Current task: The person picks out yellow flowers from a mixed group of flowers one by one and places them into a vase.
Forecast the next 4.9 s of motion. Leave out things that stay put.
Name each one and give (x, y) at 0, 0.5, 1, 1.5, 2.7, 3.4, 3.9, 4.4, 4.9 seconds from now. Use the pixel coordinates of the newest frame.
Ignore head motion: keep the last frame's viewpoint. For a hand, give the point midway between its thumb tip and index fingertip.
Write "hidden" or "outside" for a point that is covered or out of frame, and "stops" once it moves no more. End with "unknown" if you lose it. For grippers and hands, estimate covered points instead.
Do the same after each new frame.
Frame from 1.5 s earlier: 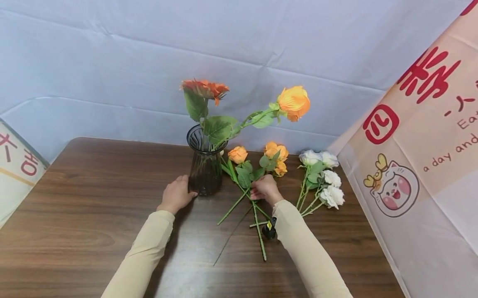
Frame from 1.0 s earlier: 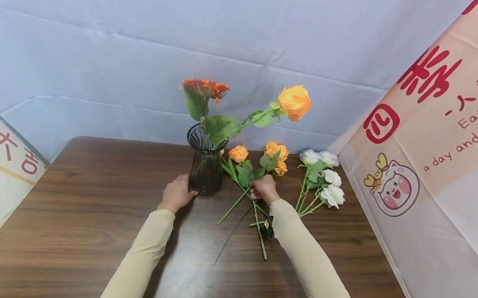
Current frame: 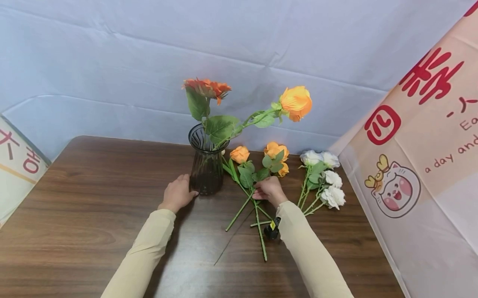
yellow-orange rose: (264, 173) (266, 173) (269, 172) (273, 171) (286, 173) (291, 170) (294, 165) (298, 156) (301, 146)
right hand: (260, 186) (262, 185) (265, 185) (267, 184) (277, 184) (282, 181) (286, 175) (289, 167) (288, 155)

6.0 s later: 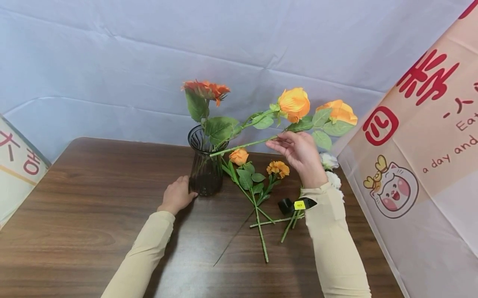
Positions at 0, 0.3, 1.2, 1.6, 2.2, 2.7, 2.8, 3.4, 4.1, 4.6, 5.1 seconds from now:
yellow-orange rose: (300, 128) (299, 126) (292, 120) (288, 116) (282, 112) (280, 110) (279, 110) (273, 108) (264, 111) (253, 118) (253, 118)
right hand: (285, 134) (284, 130) (273, 127) (266, 126) (259, 126) (257, 126) (256, 126) (248, 131) (240, 135) (239, 142) (244, 144)

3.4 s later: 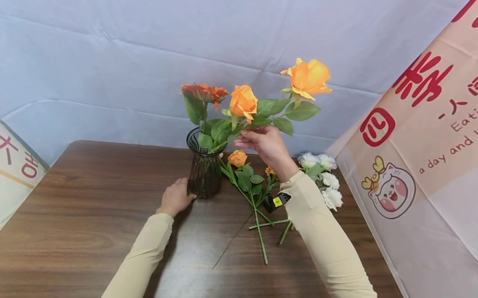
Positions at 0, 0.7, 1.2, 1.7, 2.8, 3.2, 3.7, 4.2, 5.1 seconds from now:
yellow-orange rose: (270, 110) (262, 113) (251, 119) stops
right hand: (245, 132) (238, 137) (237, 143) (242, 146) (256, 168) (259, 179) (260, 188) (259, 192) (258, 199)

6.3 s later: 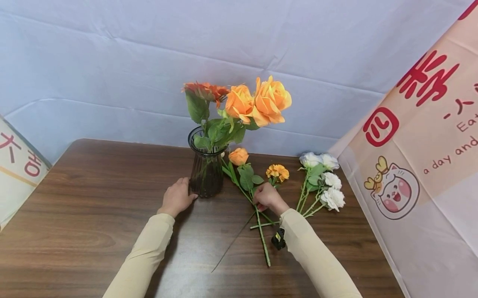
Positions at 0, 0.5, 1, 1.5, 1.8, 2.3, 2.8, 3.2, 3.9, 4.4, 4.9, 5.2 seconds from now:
yellow-orange rose: (250, 188) (254, 187) (260, 183) (269, 182) (276, 181) (286, 180) (289, 182) (291, 181) (295, 170) (296, 165) (296, 153) (291, 143)
right hand: (260, 201) (262, 199) (265, 195) (273, 192) (277, 189) (283, 188) (286, 189) (286, 187) (291, 176) (291, 171) (289, 159) (286, 150)

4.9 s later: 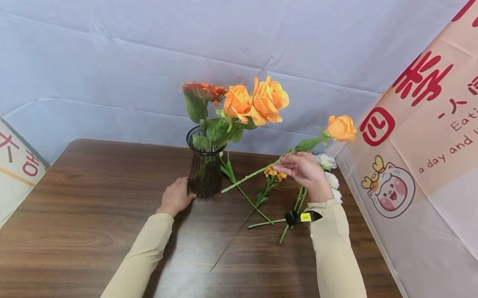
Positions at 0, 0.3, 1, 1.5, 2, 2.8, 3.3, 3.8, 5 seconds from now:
yellow-orange rose: (294, 152) (289, 143) (286, 132) (285, 127) (285, 125) (284, 120) (283, 117) (280, 115) (271, 114)
right hand: (287, 158) (284, 149) (281, 136) (280, 130) (276, 130) (271, 126) (269, 123) (264, 125) (247, 128)

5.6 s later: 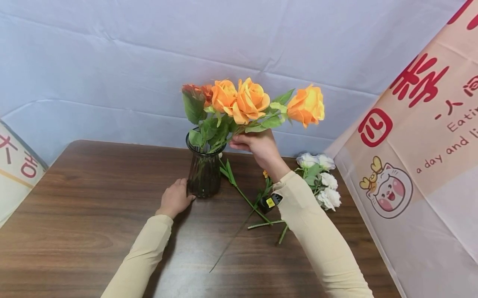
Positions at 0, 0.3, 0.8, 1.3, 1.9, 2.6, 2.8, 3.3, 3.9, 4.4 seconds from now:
right hand: (241, 128) (239, 131) (235, 137) (235, 139) (240, 143) (263, 161) (270, 169) (274, 190) (269, 203) (263, 204)

